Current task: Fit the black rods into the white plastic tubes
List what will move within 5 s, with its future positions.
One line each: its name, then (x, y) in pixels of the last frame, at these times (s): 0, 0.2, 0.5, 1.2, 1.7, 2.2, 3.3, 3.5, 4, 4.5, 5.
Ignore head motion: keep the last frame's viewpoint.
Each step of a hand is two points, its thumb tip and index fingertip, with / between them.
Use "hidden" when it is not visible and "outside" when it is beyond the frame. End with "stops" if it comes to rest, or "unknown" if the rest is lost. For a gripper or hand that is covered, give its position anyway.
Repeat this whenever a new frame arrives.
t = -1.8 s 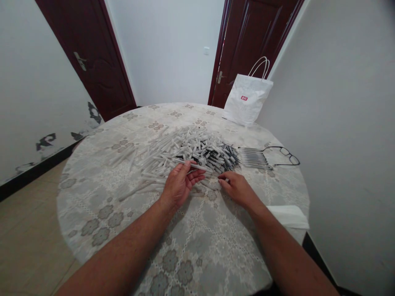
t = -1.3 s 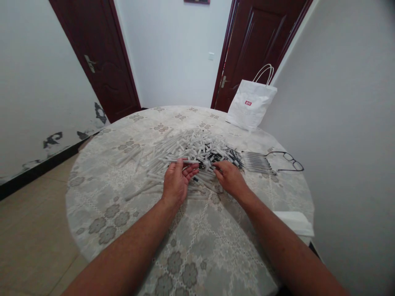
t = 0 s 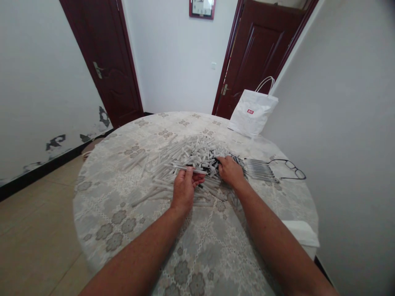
white plastic tube: (190, 169) (191, 170) (193, 171) (200, 173) (210, 179) stops
left hand: (191, 167)/(194, 170) (192, 167)/(195, 170) (193, 167)/(196, 171) (198, 169)/(201, 173) (208, 174)/(206, 176) (209, 174)/(207, 177) (213, 177)/(210, 180) (213, 178)/(211, 181) stops
right hand: (220, 164)/(218, 158) (220, 166)/(219, 163) (220, 172)/(219, 170) (231, 179)/(225, 176) (225, 189)/(223, 187) (226, 187)/(226, 185) (224, 188)/(224, 185) stops

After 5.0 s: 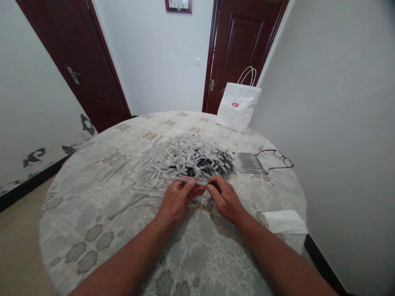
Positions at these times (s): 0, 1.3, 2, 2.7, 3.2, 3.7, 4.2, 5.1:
white plastic tube: (191, 182) (190, 184) (186, 186) (237, 176) (253, 172) (253, 176) (226, 182) (205, 186)
left hand: (195, 180)/(194, 182) (198, 182)/(196, 184) (197, 182)/(197, 183) (203, 196)/(206, 193) (218, 199)/(216, 200) (204, 190)/(206, 186) (193, 189)/(192, 184) (184, 182)/(187, 180)
right hand: (210, 187)/(208, 188) (212, 186)/(211, 191) (212, 186)/(211, 191) (246, 167)/(245, 165) (252, 164)/(250, 163) (249, 165)/(247, 165) (235, 171)/(235, 171) (219, 184)/(218, 182)

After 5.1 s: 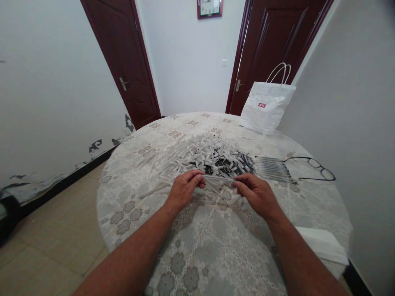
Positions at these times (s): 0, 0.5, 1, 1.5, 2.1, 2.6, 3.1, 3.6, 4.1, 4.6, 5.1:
white plastic tube: (219, 178) (215, 180) (221, 178) (233, 186) (280, 178) (277, 176) (264, 179) stops
white plastic tube: hidden hidden hidden hidden hidden hidden hidden (211, 186) (208, 181) (199, 173) (200, 173)
left hand: (201, 176)/(204, 175) (204, 179)/(207, 179) (204, 178)/(208, 178) (211, 187)/(213, 184) (208, 186)/(211, 184) (206, 185)/(209, 182) (201, 180)/(204, 177) (201, 181)/(204, 179) (207, 180)/(209, 180) (198, 169)/(200, 174) (198, 169)/(200, 175)
right hand: (236, 183)/(235, 181) (236, 181)/(238, 187) (234, 180)/(236, 187) (226, 191)/(226, 190) (287, 183)/(284, 183) (280, 178)/(279, 179) (261, 180)/(260, 179) (220, 196)/(224, 196) (219, 190)/(218, 188) (247, 176)/(248, 172) (245, 180)/(245, 179)

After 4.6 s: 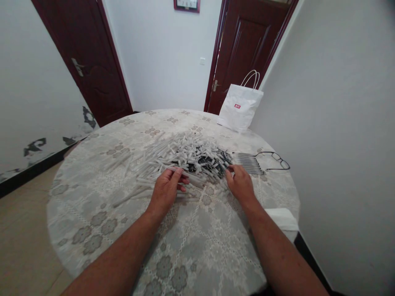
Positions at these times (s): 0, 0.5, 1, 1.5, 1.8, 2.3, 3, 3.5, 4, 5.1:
white plastic tube: (183, 173) (184, 173) (187, 178) (206, 197) (194, 181) (194, 179) (172, 167) (176, 169) (188, 175) (173, 168)
thin black rod: hidden (225, 173) (230, 172) hidden hidden hidden (208, 175) (206, 176) hidden hidden
left hand: (182, 169)/(184, 174) (182, 169)/(183, 175) (189, 175)/(193, 176) (211, 206)/(210, 212) (190, 176)/(194, 176) (188, 175)/(191, 175) (165, 163)/(167, 166) (173, 165)/(174, 167) (184, 173)/(183, 175) (175, 167)/(174, 170)
right hand: (228, 172)/(228, 168) (225, 175)/(226, 175) (232, 173)/(229, 176) (207, 186)/(208, 191) (209, 184)/(205, 186) (208, 182)/(208, 187) (224, 175)/(221, 179) (220, 177)/(217, 181) (228, 170)/(225, 174) (217, 175)/(212, 171)

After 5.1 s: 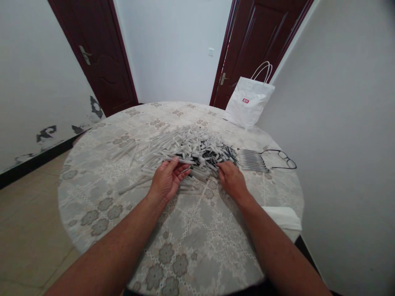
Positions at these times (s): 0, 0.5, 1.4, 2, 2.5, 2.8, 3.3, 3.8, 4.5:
white plastic tube: (178, 160) (177, 161) (192, 169) stops
left hand: (179, 159)/(178, 162) (179, 160)/(177, 163) (194, 167)/(189, 166) (195, 168)/(191, 168) stops
right hand: (221, 170)/(216, 166) (217, 168)/(213, 167) (211, 177)/(212, 175) (211, 178)/(211, 177) (216, 175)/(213, 180) (214, 177)/(213, 180) (214, 177)/(213, 183) (213, 178)/(213, 184) (213, 179)/(212, 179)

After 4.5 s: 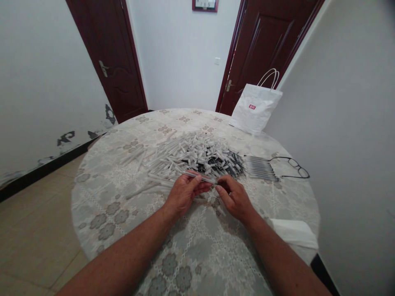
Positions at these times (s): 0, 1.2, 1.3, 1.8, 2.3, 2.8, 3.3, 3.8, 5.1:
white plastic tube: (200, 178) (219, 166) (223, 165) (225, 170) (229, 172) (227, 174) (227, 174) (228, 175) (219, 176)
left hand: (203, 176)/(199, 177) (193, 177)/(192, 175) (193, 178)/(194, 174) (200, 181)/(202, 177) (202, 190)/(200, 187) (203, 188)/(202, 185) (201, 191)/(201, 188) (203, 190)/(203, 192) (205, 178)/(206, 177)
right hand: (219, 187)/(218, 187) (238, 175)/(234, 176) (240, 173)/(237, 170) (242, 173)/(240, 169) (247, 173)/(245, 171) (248, 173)/(246, 171) (247, 173)/(245, 171) (247, 173)/(246, 172) (238, 178)/(236, 176)

